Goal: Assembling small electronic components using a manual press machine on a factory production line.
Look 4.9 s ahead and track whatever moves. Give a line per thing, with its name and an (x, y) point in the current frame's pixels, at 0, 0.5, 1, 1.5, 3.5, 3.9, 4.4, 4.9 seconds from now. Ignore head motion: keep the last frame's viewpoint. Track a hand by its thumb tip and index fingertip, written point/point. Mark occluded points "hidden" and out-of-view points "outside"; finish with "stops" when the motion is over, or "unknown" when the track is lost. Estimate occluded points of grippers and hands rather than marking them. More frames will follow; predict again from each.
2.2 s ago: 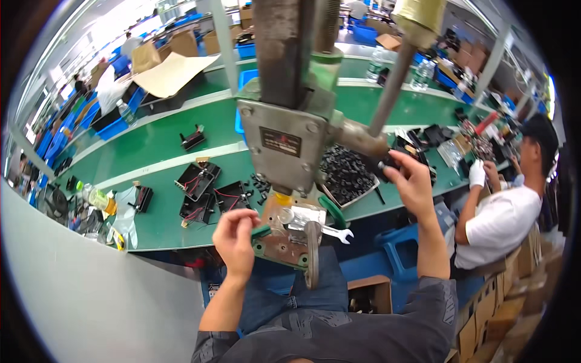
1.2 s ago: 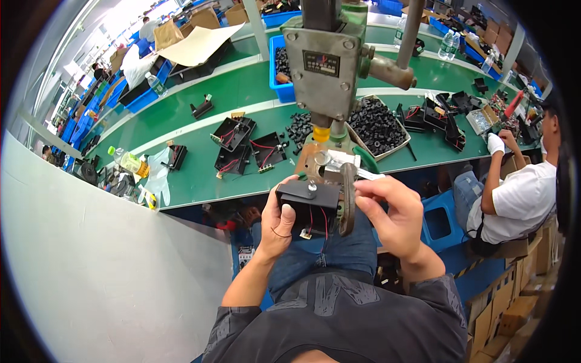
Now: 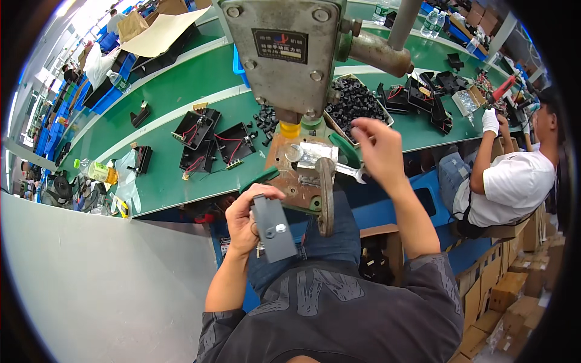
black plastic housing with wires: (273, 227) (259, 216) (270, 218) (277, 221) (216, 193) (225, 198) (279, 159) (289, 159)
small black knob: hidden hidden (365, 130) (337, 189) (235, 167) (226, 179) (288, 146) (301, 143)
left hand: (273, 216)/(274, 191) (270, 209)/(272, 181) (267, 193)/(273, 176) (295, 187)/(294, 174) (253, 195)/(234, 168) (257, 209)/(239, 190) (299, 172)/(273, 142) (309, 171)/(288, 145)
right hand: (359, 138)/(357, 131) (364, 118)/(364, 115) (370, 124)/(361, 123) (345, 180)/(333, 180) (283, 205)/(277, 173) (268, 233)/(264, 227) (309, 235)/(304, 226) unknown

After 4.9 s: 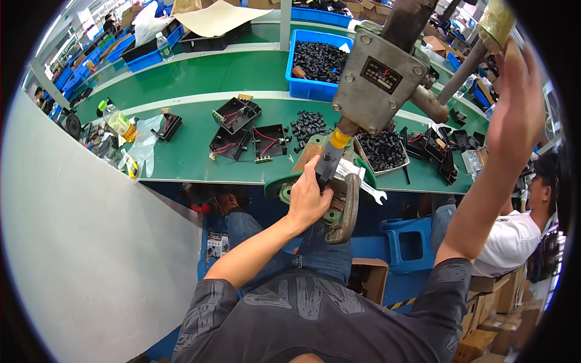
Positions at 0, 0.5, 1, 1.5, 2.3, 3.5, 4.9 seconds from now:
black plastic housing with wires: (328, 163) (300, 175) (296, 166) (296, 143) (268, 74) (178, 94) (178, 94)
black plastic housing with wires: hidden hidden hidden hidden (431, 147) (323, 216) (323, 209)
metal press lever with taped grip: (465, 70) (447, 110) (419, 158) (452, 62) (459, 72) stops
small black knob: (327, 157) (325, 157) (311, 150) (296, 143) hidden hidden hidden
left hand: (327, 184)/(316, 156) (329, 183)/(315, 156) (331, 187)/(318, 159) (296, 167)/(281, 142) (243, 72)/(247, 74) (319, 200)/(321, 184) (318, 189)/(319, 170)

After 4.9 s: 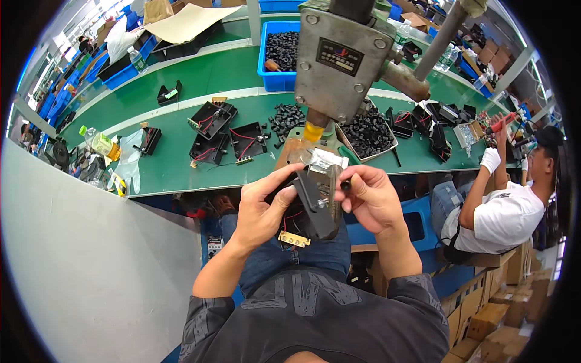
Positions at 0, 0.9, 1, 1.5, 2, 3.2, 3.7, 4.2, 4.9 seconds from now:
black plastic housing with wires: (307, 207) (296, 210) (296, 209) (295, 207) (302, 206) (243, 189) (261, 179) (303, 159) (300, 158)
small black knob: (346, 185) (336, 196) (336, 196) (341, 194) hidden (245, 163) (233, 167) (302, 151) (308, 147)
left hand: (298, 186)/(299, 166) (304, 190)/(302, 163) (304, 191)/(302, 164) (305, 190)/(303, 163) (311, 199)/(307, 168) (245, 195)/(230, 170) (256, 197)/(236, 183) (307, 177)/(290, 152) (311, 178)/(296, 148)
right hand: (355, 175)/(341, 175) (342, 182)/(334, 189) (342, 183)/(335, 188) (348, 178)/(339, 185) (335, 196)/(339, 196) (291, 209)/(283, 194) (268, 240)/(254, 216) (334, 225)/(333, 212) unknown

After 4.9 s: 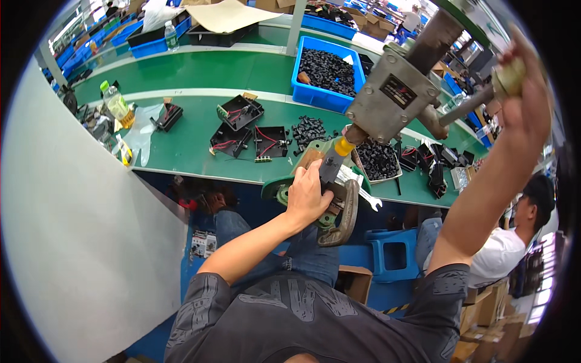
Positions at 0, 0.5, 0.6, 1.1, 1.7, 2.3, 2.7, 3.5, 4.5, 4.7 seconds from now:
black plastic housing with wires: (330, 168) (304, 163) (305, 159) (334, 155) (304, 131) (234, 69) stops
black plastic housing with wires: hidden hidden hidden hidden hidden (409, 175) (317, 204) (322, 227) (296, 213) (303, 209)
metal press lever with taped grip: (472, 103) (414, 161) (419, 167) (473, 98) (468, 99) stops
small black knob: (330, 162) (329, 159) (329, 159) (327, 157) (271, 131) hidden hidden hidden hidden hidden
left hand: (327, 190)/(320, 160) (332, 195)/(323, 165) (334, 193)/(324, 162) (322, 180)/(318, 154) (273, 156)/(269, 128) (341, 179)/(335, 149) (316, 188)/(311, 157) (305, 210)/(323, 187) (294, 193)/(296, 175) (301, 188)/(301, 172)

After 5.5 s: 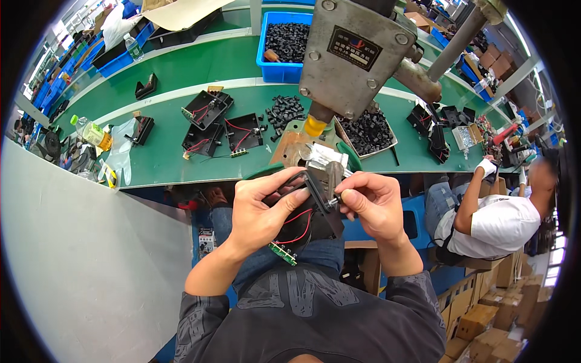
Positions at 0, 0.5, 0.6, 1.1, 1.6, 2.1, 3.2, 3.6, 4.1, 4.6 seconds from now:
black plastic housing with wires: (309, 211) (313, 215) (312, 215) (258, 186) (261, 182) (269, 158) (311, 149) (310, 155) (312, 154) (253, 144)
metal press lever with taped grip: (457, 44) (457, 44) (457, 44) (457, 44) (457, 44) (457, 44) (460, 44) (407, 135) (438, 118) (459, 50)
small black knob: (339, 197) (333, 209) (331, 209) (258, 155) (236, 165) (264, 147) (309, 142) hidden hidden hidden
left hand: (307, 193)/(303, 169) (309, 206)/(303, 180) (309, 205)/(304, 180) (246, 184)/(235, 153) (238, 200)/(236, 171) (279, 171)/(251, 149) (312, 173)/(295, 146) (317, 176)/(300, 149) (313, 176)/(299, 146) (244, 163)/(235, 129)
right hand: (345, 193)/(339, 190) (338, 207)/(337, 203) (337, 206)/(336, 202) (286, 223)/(284, 197) (268, 241)/(264, 221) (285, 244)/(277, 229) unknown

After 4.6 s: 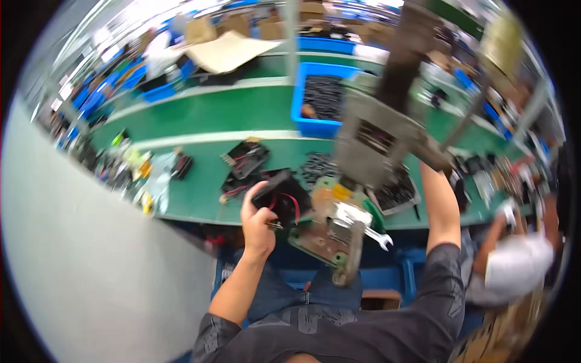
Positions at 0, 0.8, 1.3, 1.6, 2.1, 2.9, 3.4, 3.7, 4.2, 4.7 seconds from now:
black plastic housing with wires: (283, 198) (282, 206) (284, 250) (282, 256) (286, 212) (317, 212) (336, 208) (336, 207) (337, 210) (338, 215)
metal press lever with taped grip: (468, 116) (468, 116) (468, 116) (468, 116) (468, 116) (468, 116) (470, 109) (455, 155) (395, 212) (402, 224)
small black knob: hidden (270, 181) (280, 224) (279, 231) (296, 219) (317, 204) (334, 201) (334, 200) hidden hidden
left hand: (274, 214)/(268, 182) (264, 218)/(273, 178) (266, 250)/(293, 215) (261, 261)/(290, 221) (273, 232)/(273, 196) (321, 230)/(308, 202) (334, 228)/(326, 199) (334, 227)/(324, 201) (338, 228)/(326, 201) (333, 230)/(323, 204)
right hand: (413, 115)/(417, 123) (428, 145)/(432, 139) (433, 203)/(440, 195) (432, 207)/(440, 199) (431, 207)/(437, 200) (465, 154)/(469, 139) unknown

